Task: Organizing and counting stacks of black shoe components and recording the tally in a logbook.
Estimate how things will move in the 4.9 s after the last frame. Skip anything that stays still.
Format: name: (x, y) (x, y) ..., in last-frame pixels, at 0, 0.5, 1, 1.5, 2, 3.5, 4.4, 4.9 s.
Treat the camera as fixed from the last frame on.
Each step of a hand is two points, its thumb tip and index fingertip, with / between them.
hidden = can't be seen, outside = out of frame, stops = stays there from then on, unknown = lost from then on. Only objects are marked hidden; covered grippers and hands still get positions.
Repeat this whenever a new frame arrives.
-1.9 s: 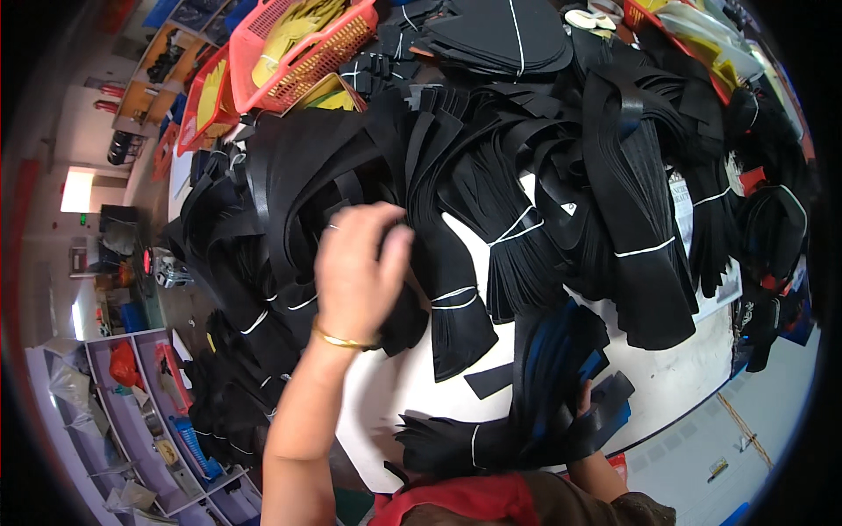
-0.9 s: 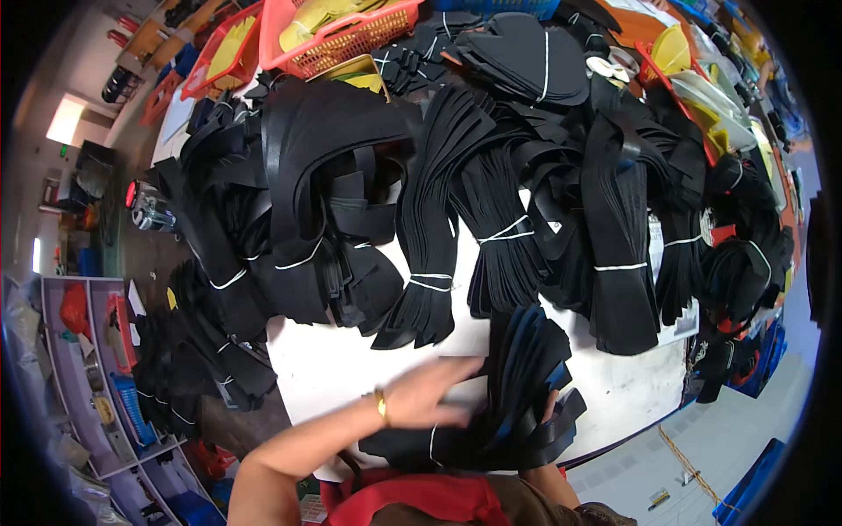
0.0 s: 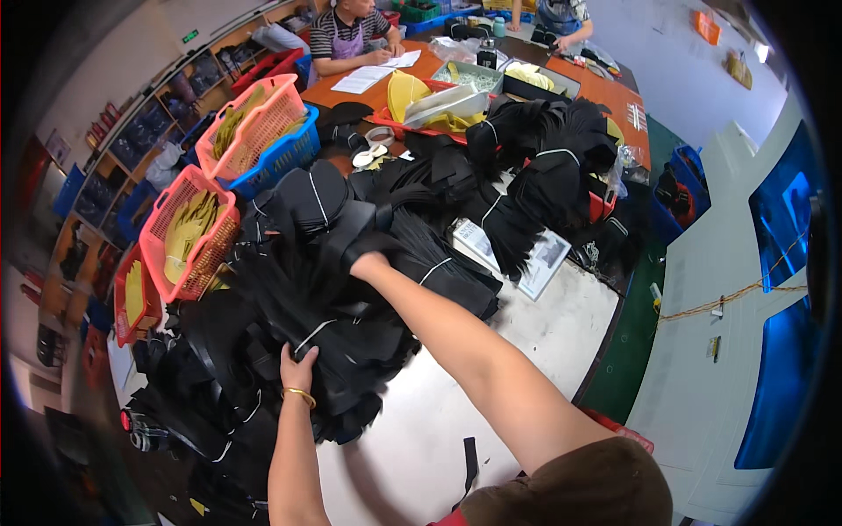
black strip bundle with blue undersides: (316, 300) (314, 341) stops
tied bundle of wide black strips: hidden hidden outside outside outside outside (379, 516) (402, 506)
left hand: (310, 345)/(286, 342) (353, 447)/(337, 432) outside outside outside outside outside/(350, 519) (361, 518)/(358, 496)
right hand: (333, 257)/(340, 254) (297, 264)/(308, 259) (356, 510)/(351, 502) outside outside outside (405, 516)/(382, 497) (434, 492)/(404, 466)

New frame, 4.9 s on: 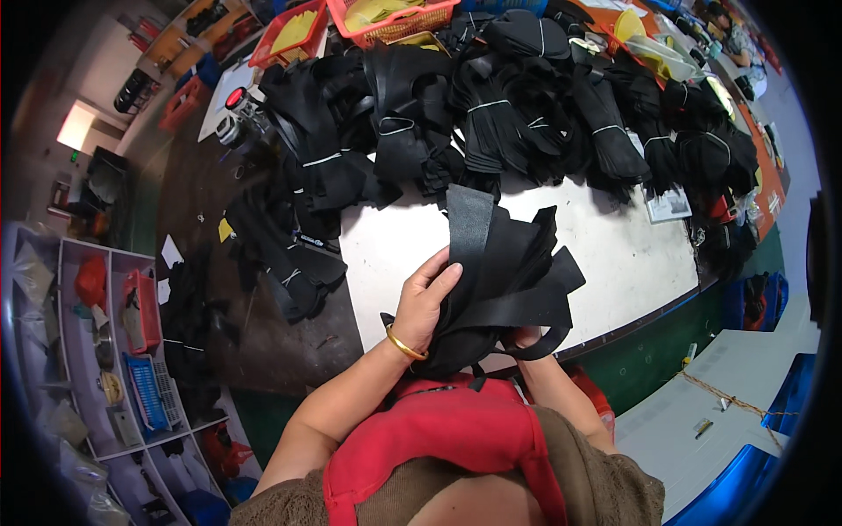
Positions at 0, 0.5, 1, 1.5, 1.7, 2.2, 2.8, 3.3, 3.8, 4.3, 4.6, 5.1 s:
tied bundle of wide black strips: (489, 287) (490, 285) (499, 288) (518, 302) (540, 304) (731, 282) (782, 248) (720, 132) (696, 130) (690, 34) (656, 88) (648, 95)
left hand: (456, 265)/(463, 247) (461, 264)/(460, 255) (448, 315)/(427, 248) (437, 355)/(452, 297) (470, 352)/(485, 299) (673, 320)/(694, 268) (751, 270)/(762, 221) (715, 129)/(705, 90) (696, 111)/(680, 100) (712, 9)/(706, 13) (660, 85)/(648, 84) (651, 108)/(637, 87)
right hand: (525, 293)/(502, 261) (521, 303)/(504, 271) (527, 303)/(511, 282) (568, 295)/(550, 280) (591, 295)/(573, 280) (752, 313)/(746, 285) unknown

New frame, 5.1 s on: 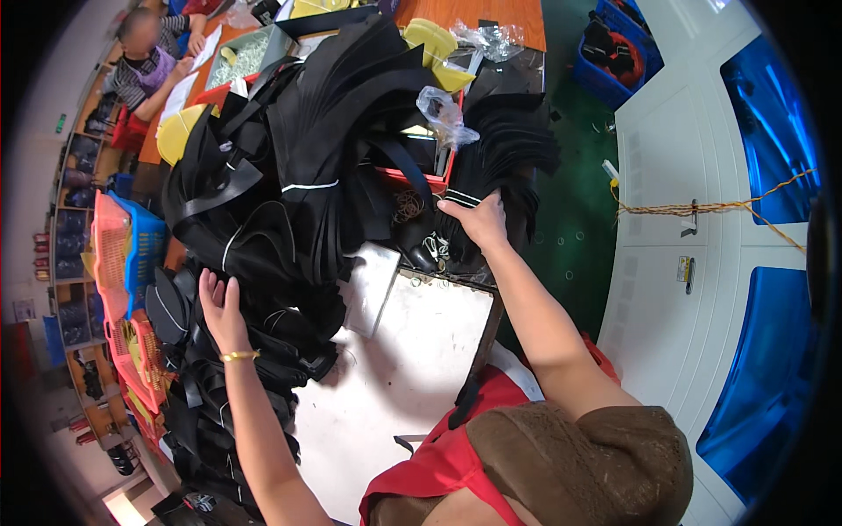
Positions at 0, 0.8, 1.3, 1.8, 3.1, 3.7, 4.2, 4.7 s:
double-tied black strip bundle: (493, 160) (407, 463) outside outside outside outside outside outside
left hand: (233, 282)/(212, 272) (428, 475)/(384, 413) outside outside outside outside outside outside
right hand: (447, 205)/(491, 187) (442, 426)/(420, 414) outside outside outside outside outside outside

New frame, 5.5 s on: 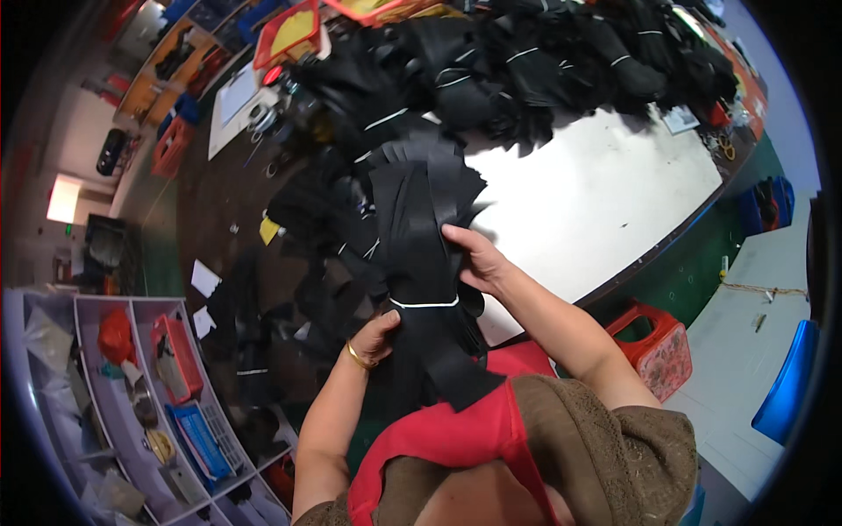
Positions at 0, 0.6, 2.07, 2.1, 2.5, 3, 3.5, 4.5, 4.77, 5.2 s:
tied bundle of wide black strips: (424, 256) (499, 219) (489, 222) (489, 223) (490, 222) (499, 225) (505, 217) (545, 58) (538, 48) (538, 48)
left hand: (396, 317)/(414, 297) (492, 238)/(478, 215) (488, 249)/(459, 217) (489, 249)/(459, 217) (491, 248)/(460, 216) (497, 242)/(478, 215) (493, 242)/(473, 207) (407, 216)/(410, 205) (272, 332)/(248, 330) (264, 362)/(237, 353)
right hand: (450, 224)/(422, 226) (530, 249)/(507, 223) (519, 246)/(499, 223) (520, 246)/(499, 223) (522, 244)/(498, 225) (529, 246)/(506, 233) (534, 240)/(510, 230) (557, 69)/(550, 38) (540, 52)/(538, 31) (419, 282)/(411, 272)

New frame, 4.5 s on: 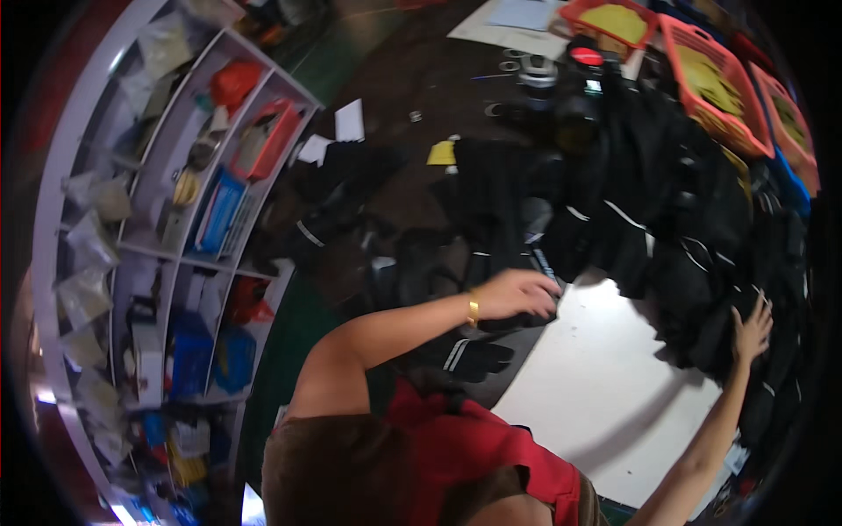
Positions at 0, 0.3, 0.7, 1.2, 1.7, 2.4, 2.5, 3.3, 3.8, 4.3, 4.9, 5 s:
tied bundle of glossy black strips: (335, 197) (335, 197) (336, 195) (416, 325) (560, 473) (579, 486) (579, 483) (586, 464) (608, 486) hidden hidden hidden
left hand: (543, 299)/(554, 289) (348, 230)/(330, 207) (317, 239)/(304, 208) (338, 382)/(392, 306) (453, 471)/(510, 478) (479, 467)/(531, 478) (480, 466)/(531, 476) (486, 454)/(536, 459) (540, 488)/(594, 479) unknown
right hand: (738, 311)/(761, 287) (745, 290)/(762, 275) (492, 349)/(496, 332) (521, 354)/(469, 304) (589, 512)/(594, 485) outside/(617, 510) outside/(617, 506) outside/(624, 487) (635, 520)/(655, 491) unknown

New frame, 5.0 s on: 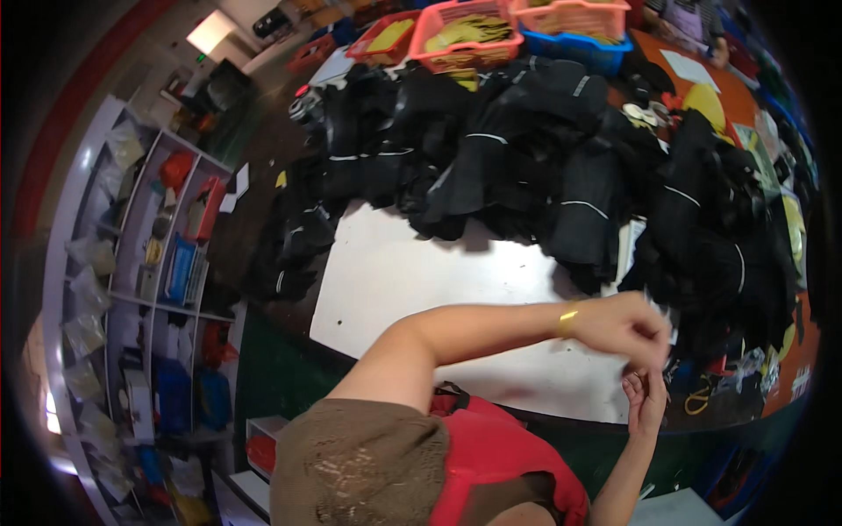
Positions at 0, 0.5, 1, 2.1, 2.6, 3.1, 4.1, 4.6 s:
small stack of yellow pieces: (280, 179) (280, 179) (288, 178) (357, 300) (373, 301) stops
white printed sheet with shoe picture: hidden hidden hidden hidden hidden (563, 122) (467, 346) (456, 311)
left hand: (655, 371)/(650, 365) (196, 308)/(217, 310) (290, 183)/(287, 167) (323, 308)/(330, 299) (329, 297)/(334, 292) (346, 291)/(350, 286) (442, 379)/(467, 366) (536, 375)/(545, 368)
right hand: (654, 364)/(644, 354) (466, 285)/(462, 286) (364, 301)/(369, 306) (358, 292)/(367, 290) (450, 251)/(455, 255) (579, 141)/(583, 154) (502, 334)/(506, 326) (679, 330)/(689, 326)

